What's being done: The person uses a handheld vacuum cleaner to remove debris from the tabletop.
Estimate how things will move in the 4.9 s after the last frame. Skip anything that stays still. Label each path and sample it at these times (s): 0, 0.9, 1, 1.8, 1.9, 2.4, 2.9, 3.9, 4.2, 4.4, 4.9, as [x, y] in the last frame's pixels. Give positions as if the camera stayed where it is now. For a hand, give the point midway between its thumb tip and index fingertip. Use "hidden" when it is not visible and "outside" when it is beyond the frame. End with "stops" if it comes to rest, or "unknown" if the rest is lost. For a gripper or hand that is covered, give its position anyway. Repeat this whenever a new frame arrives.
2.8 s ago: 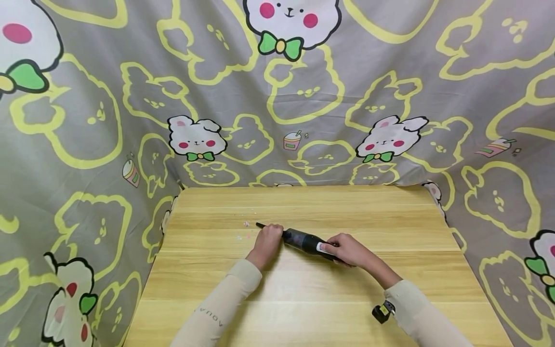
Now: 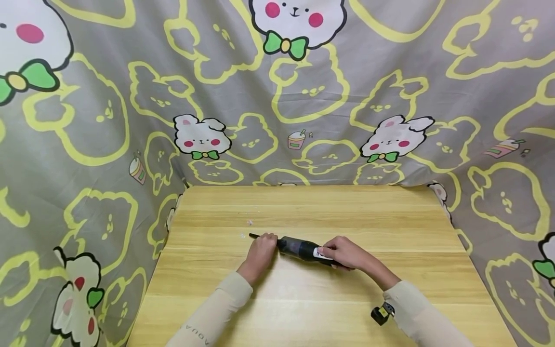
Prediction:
black handheld vacuum cleaner: [304, 250] [296, 247] [295, 247] [291, 245] [290, 246] [288, 246] [288, 245] [295, 241] stops
left hand: [272, 242] [264, 242] [263, 242] [260, 239] [259, 239] [257, 239] [257, 238] [265, 234] stops
right hand: [320, 257] [312, 256] [312, 256] [307, 253] [306, 253] [303, 253] [302, 253] [310, 250] stops

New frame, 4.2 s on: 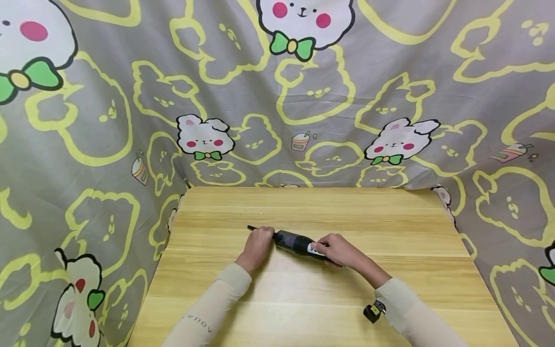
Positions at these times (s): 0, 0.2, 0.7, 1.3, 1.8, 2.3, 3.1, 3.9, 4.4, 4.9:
black handheld vacuum cleaner: [299, 244] [300, 244] [301, 242] [302, 241] [303, 240] [305, 239] [306, 237] [305, 235] stops
left hand: [269, 236] [269, 235] [271, 234] [272, 232] [273, 231] [275, 229] [276, 227] [277, 224] [276, 222] [276, 219]

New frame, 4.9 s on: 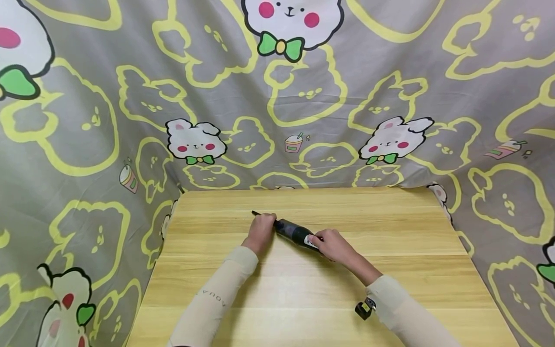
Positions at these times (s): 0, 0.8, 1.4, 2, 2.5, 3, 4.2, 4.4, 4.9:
black handheld vacuum cleaner: [297, 234] [296, 232] [293, 234] [291, 236] [289, 236] [287, 237] [277, 235] stops
left hand: [271, 223] [271, 220] [267, 223] [266, 224] [262, 226] [259, 226] [249, 227] stops
right hand: [312, 247] [311, 245] [309, 246] [306, 247] [305, 247] [301, 247] [290, 245] stops

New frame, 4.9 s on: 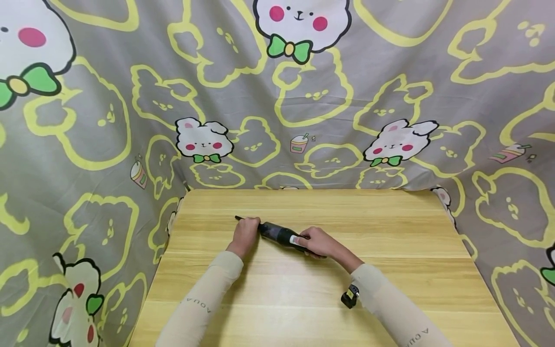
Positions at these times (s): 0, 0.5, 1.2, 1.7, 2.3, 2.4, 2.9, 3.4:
black handheld vacuum cleaner: [283, 235] [288, 238] [305, 237] [314, 233] [320, 230] stops
left hand: [255, 226] [258, 229] [270, 230] [277, 226] [284, 226] stops
right hand: [296, 246] [302, 250] [322, 243] [335, 233] [342, 227] stops

